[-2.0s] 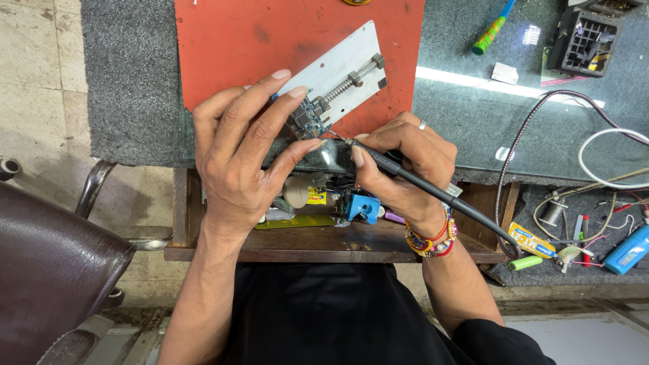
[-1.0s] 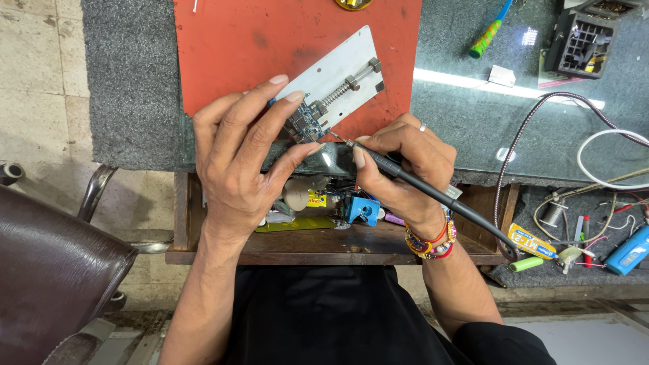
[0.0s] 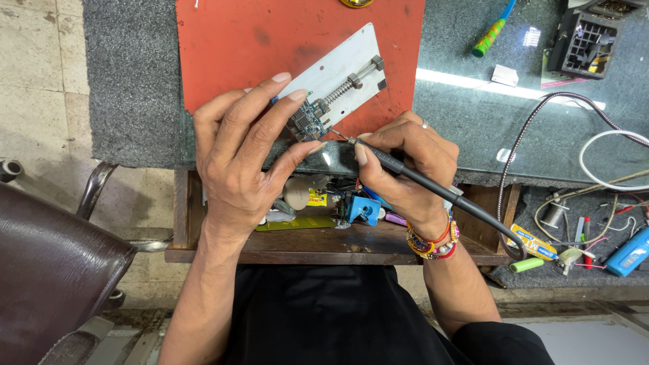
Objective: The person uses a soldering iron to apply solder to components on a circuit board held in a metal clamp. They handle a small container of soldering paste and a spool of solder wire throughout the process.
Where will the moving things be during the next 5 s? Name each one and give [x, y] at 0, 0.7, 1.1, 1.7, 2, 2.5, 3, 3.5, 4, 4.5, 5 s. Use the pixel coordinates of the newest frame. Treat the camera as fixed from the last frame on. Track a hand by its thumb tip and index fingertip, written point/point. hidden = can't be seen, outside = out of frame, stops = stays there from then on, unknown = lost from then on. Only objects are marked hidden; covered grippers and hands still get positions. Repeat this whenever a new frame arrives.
black soldering iron: [421, 180] [422, 180] [421, 179] [423, 180] [440, 180] [439, 171] [436, 169] [429, 169] [436, 164] [425, 72] [417, 63]
metal clamp with circuit board: [335, 84] [334, 84] [334, 84] [332, 83] [330, 80] [331, 72] [329, 76] [325, 73] [298, 72] [290, 77] [290, 78]
left hand: [320, 145]/[297, 97] [320, 145]/[297, 96] [321, 146]/[297, 95] [321, 144]/[293, 94] [323, 139]/[284, 87] [338, 140]/[283, 84] [330, 143]/[287, 91] [329, 140]/[289, 86] [335, 134]/[277, 105] [338, 139]/[280, 110] [336, 140]/[280, 113]
right hand: [357, 147]/[371, 142] [361, 147]/[375, 143] [362, 145]/[375, 141] [366, 145]/[379, 142] [404, 132]/[413, 127] [407, 123]/[417, 118] [404, 120]/[409, 112] [396, 120]/[400, 108] [397, 116]/[404, 103] [376, 22]/[379, 2] [366, 17]/outside

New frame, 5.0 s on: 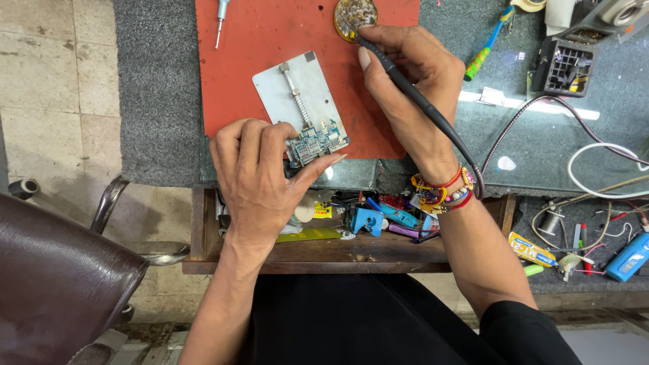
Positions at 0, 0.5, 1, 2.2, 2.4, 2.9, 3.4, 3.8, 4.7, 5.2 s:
black soldering iron: [411, 93] [437, 173] [417, 203] [424, 194] [424, 194] [420, 198] stops
metal clamp with circuit board: [301, 107] [307, 108] [310, 108] [344, 101] [350, 105] stops
left hand: [342, 159]/[293, 137] [334, 164]/[298, 125] [327, 162]/[307, 130] [338, 151]/[329, 118] [337, 152]/[334, 120] stops
right hand: [367, 57]/[368, 31] [408, 130]/[402, 114] [393, 163]/[396, 151] [387, 155]/[399, 147] [385, 159]/[396, 151] [375, 160]/[390, 154] stops

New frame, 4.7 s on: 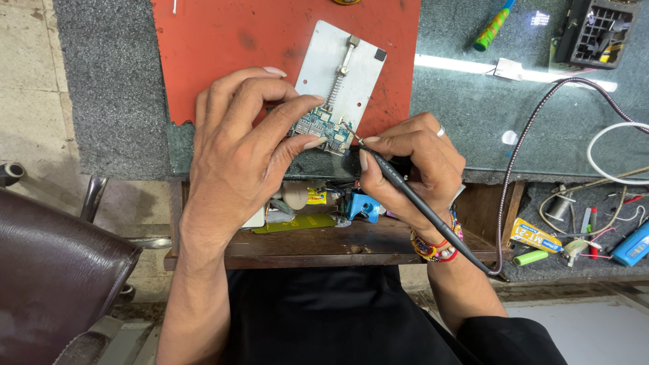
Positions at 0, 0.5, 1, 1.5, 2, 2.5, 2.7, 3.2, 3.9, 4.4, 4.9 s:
black soldering iron: [415, 199] [414, 196] [415, 197] [419, 190] [452, 190] [434, 177] [431, 177] [432, 181] [424, 180] [442, 193] [430, 184]
metal clamp with circuit board: [337, 88] [337, 88] [336, 87] [333, 86] [324, 85] [314, 79] [311, 80] [308, 64] [327, 75] stops
spool of solder wire: [559, 207] [559, 207] [559, 207] [559, 207] [559, 207] [559, 207] [559, 207] [559, 207] [559, 207] [553, 193] [502, 188]
left hand: [322, 145]/[318, 104] [321, 145]/[317, 104] [320, 145]/[318, 103] [321, 140]/[314, 97] [321, 147]/[299, 97] [307, 142]/[290, 110] [302, 144]/[290, 111] [285, 141]/[280, 107] [556, 334]/[566, 330] [582, 233]/[586, 213] [592, 228]/[593, 207]
right hand: [362, 151]/[377, 143] [363, 148]/[378, 142] [363, 149]/[379, 141] [377, 142]/[395, 136] [429, 126]/[440, 116] [414, 118]/[428, 112] [408, 116]/[422, 113] [407, 126]/[424, 111] [411, 125]/[423, 121] [430, 135]/[442, 129] [416, 130]/[428, 124]

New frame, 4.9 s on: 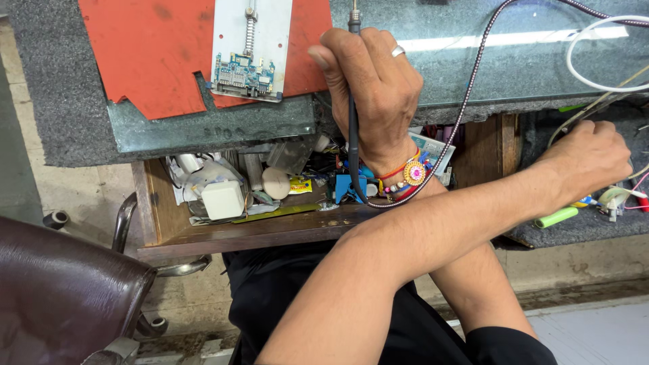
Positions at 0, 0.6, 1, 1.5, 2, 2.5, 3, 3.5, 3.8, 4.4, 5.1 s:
black soldering iron: [353, 106] [351, 96] [369, 96] [327, 102] [319, 98] [316, 85] outside [358, 61] [362, 91] [358, 109] [355, 122]
spool of solder wire: [499, 136] [356, 128] [245, 121] [250, 116] [249, 120] [233, 131] [172, 98] [244, 100] [253, 116] [260, 131] [267, 131]
round tin of soldering paste: outside outside outside outside outside outside outside [312, 35] [310, 60] [309, 68] [308, 69]
left hand: [642, 167]/[634, 141] [560, 297]/[565, 230] [183, 99]/[239, 92] [201, 87]/[246, 86] [213, 96]/[248, 91] [242, 110]/[239, 103] [172, 61]/[159, 49] [248, 64]/[234, 45] [272, 72]/[266, 66] [279, 80]/[261, 71] [285, 77]/[270, 69]
right hand: [310, 46]/[327, 42] [314, 43]/[322, 37] [331, 39]/[322, 33] [278, 88]/[279, 68] [279, 83]/[274, 68] [267, 56]/[254, 39] outside [297, 64]/[331, 14] [298, 94]/[336, 45] [296, 103]/[337, 64] [298, 106]/[331, 77]

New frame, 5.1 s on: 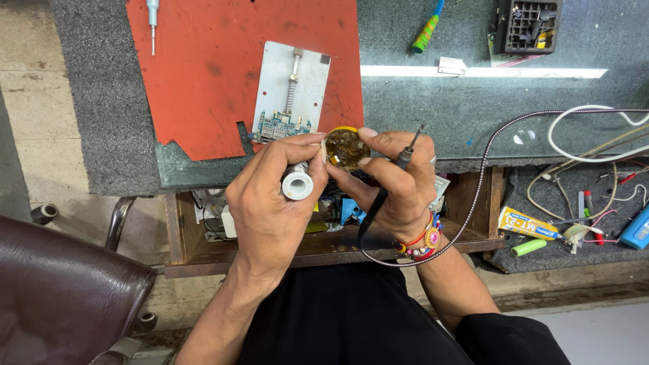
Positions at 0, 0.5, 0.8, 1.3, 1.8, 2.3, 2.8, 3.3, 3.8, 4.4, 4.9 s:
black soldering iron: [382, 195] [385, 191] [399, 148] [328, 161] [306, 168] [321, 173] [327, 179] stops
metal clamp with circuit board: [290, 96] [290, 96] [290, 96] [289, 94] [269, 88] [263, 84] [260, 80] stops
spool of solder wire: [296, 184] [295, 183] [259, 188] [230, 191] [202, 154] [240, 146] [239, 148] [242, 144] [243, 145] [238, 143] [233, 145]
round tin of soldering paste: [347, 148] [348, 146] [364, 106] [348, 91] stops
left hand: [327, 155]/[316, 149] [326, 155]/[316, 146] [291, 160]/[280, 152] [261, 165]/[254, 156] [237, 130]/[230, 123] [255, 122]/[244, 118] [258, 124]/[246, 119] [260, 121]/[247, 118] [260, 122]/[249, 117] [254, 124]/[242, 114] [249, 127]/[237, 118]
right hand: [328, 167]/[369, 162] [328, 166]/[373, 158] [344, 128]/[389, 112] [288, 149]/[303, 130] [275, 129]/[273, 109] [296, 133]/[300, 112] [289, 140]/[290, 127] [285, 141]/[282, 125] stops

